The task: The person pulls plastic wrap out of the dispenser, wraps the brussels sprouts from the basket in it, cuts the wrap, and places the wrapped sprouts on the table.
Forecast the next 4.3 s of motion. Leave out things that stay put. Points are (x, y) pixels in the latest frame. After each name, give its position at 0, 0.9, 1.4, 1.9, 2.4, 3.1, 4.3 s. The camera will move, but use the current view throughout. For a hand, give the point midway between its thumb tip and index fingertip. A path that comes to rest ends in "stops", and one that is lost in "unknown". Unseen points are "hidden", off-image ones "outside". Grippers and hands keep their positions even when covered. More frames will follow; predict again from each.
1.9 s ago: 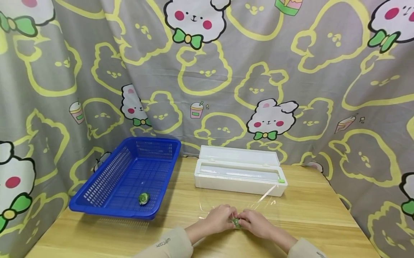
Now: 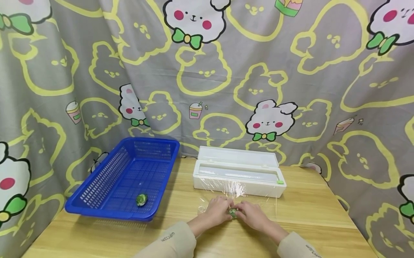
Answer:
brussels sprout: (233, 213) (233, 208) (233, 205) (233, 202) stops
left hand: (233, 216) (233, 210) (233, 207) (233, 204) (234, 201) (231, 203) (232, 205)
right hand: (234, 213) (234, 212) (234, 207) (234, 203) (235, 201) (240, 203) (280, 182)

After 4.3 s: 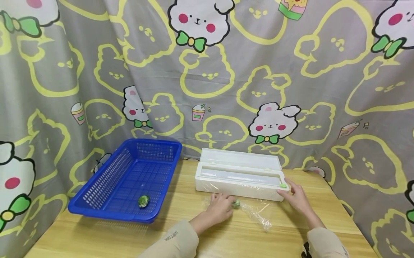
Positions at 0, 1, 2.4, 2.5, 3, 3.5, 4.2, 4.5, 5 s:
sheet of plastic wrap: (242, 206) (261, 204) stops
green slide cutter: (283, 186) (283, 186) (285, 186) (285, 187) (284, 186) (283, 186) (280, 186) (270, 185) (244, 182)
left hand: (235, 208) (259, 196) (284, 188) (284, 188) (283, 189) (281, 189) (278, 189) (269, 187) (243, 184)

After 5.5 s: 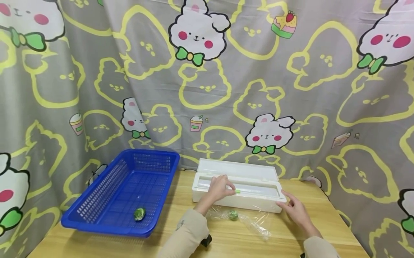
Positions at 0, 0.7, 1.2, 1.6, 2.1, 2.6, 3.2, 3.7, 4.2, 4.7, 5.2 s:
green slide cutter: (237, 191) (217, 189) (205, 187) (202, 186) (201, 186) (200, 186) (198, 186) (197, 186) stops
left hand: (235, 194) (215, 191) (203, 189) (201, 188) (199, 188) (198, 188) (196, 189) (194, 188) (191, 188) stops

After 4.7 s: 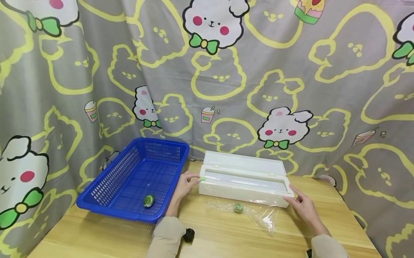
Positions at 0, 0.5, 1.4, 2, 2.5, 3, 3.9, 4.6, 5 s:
left hand: (200, 180) (200, 180) (223, 199) (210, 182) (211, 185) (210, 191) (209, 198) (210, 206) (207, 204)
right hand: (290, 192) (291, 192) (274, 202) (281, 194) (281, 197) (281, 205) (282, 210) (270, 228) (272, 228)

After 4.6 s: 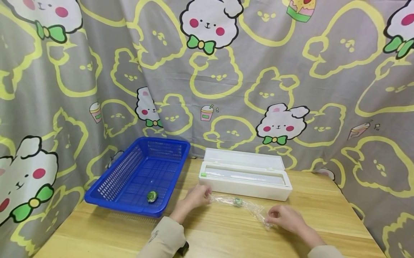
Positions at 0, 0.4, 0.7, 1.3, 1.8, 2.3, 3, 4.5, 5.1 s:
brussels sprout: (237, 203) (238, 203) (237, 204) (238, 203) (239, 201) (239, 202) (239, 202) (240, 219) (236, 225)
sheet of plastic wrap: (240, 204) (240, 205) (240, 205) (241, 205) (242, 203) (241, 202) (239, 202) (241, 225) (237, 228)
left hand: (210, 200) (207, 199) (209, 201) (211, 204) (217, 200) (233, 200) (237, 202) (239, 218) (236, 222)
right hand: (268, 220) (270, 220) (271, 218) (272, 217) (270, 210) (255, 202) (244, 203) (244, 225) (241, 233)

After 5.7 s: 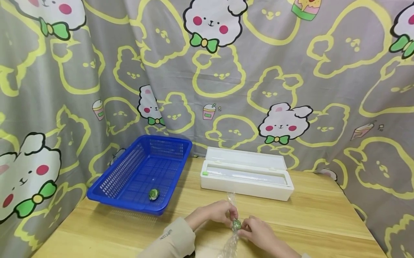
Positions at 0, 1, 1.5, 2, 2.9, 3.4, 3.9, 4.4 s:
sheet of plastic wrap: (235, 229) (234, 229) (236, 227) (236, 225) (239, 217) stops
right hand: (240, 235) (238, 239) (231, 247) (232, 239) (238, 221) (244, 215) (238, 224) (239, 225)

